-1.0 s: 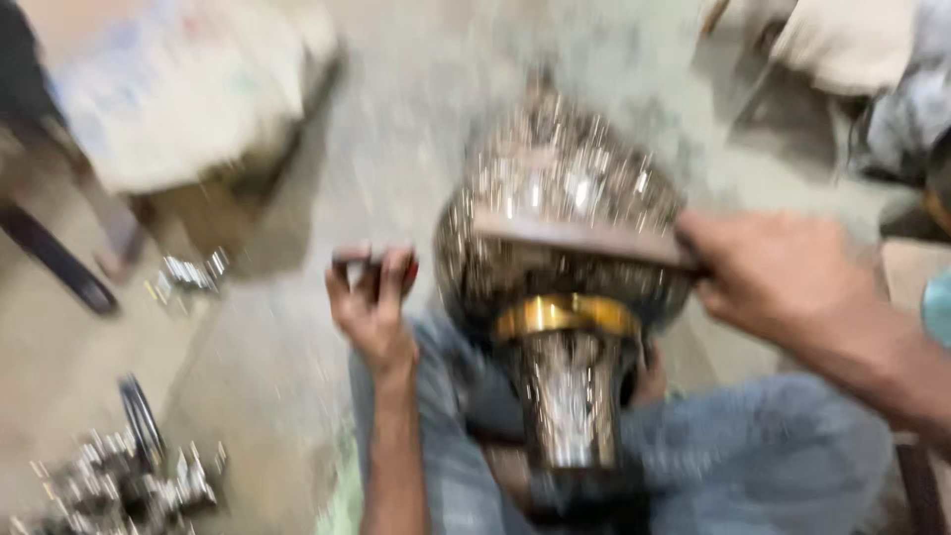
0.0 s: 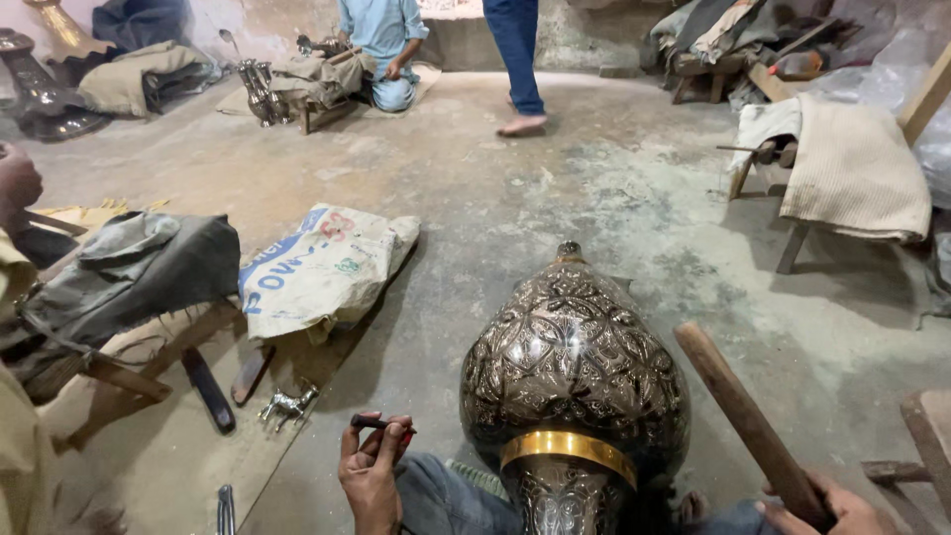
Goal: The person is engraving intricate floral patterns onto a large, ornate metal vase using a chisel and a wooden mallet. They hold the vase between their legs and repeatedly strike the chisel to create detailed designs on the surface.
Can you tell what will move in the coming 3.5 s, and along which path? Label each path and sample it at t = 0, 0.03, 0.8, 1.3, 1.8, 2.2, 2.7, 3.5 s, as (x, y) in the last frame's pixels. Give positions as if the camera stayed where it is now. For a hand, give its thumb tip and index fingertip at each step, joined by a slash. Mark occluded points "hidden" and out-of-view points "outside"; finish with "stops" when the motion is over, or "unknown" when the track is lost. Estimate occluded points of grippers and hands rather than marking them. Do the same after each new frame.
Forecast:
wooden mallet stick: (750, 424) (748, 427) (640, 391) (534, 393) (525, 391) (423, 431) (470, 436) (409, 430)
small metal chisel: (382, 424) (381, 426) (449, 416) (460, 427) (457, 432) hidden hidden hidden
left hand: (394, 423)/(378, 414) (393, 426)/(377, 417) (469, 419)/(452, 403) (470, 430)/(455, 408) (468, 433)/(453, 421) (462, 436)/(451, 425) (467, 447)/(451, 429) (457, 448)/(451, 440)
right hand: (751, 490)/(775, 463) (751, 491)/(775, 464) (699, 477)/(708, 430) (608, 420)/(616, 390) (606, 407)/(584, 373) (519, 426)/(521, 420) (565, 433)/(569, 423) (557, 437)/(561, 418)

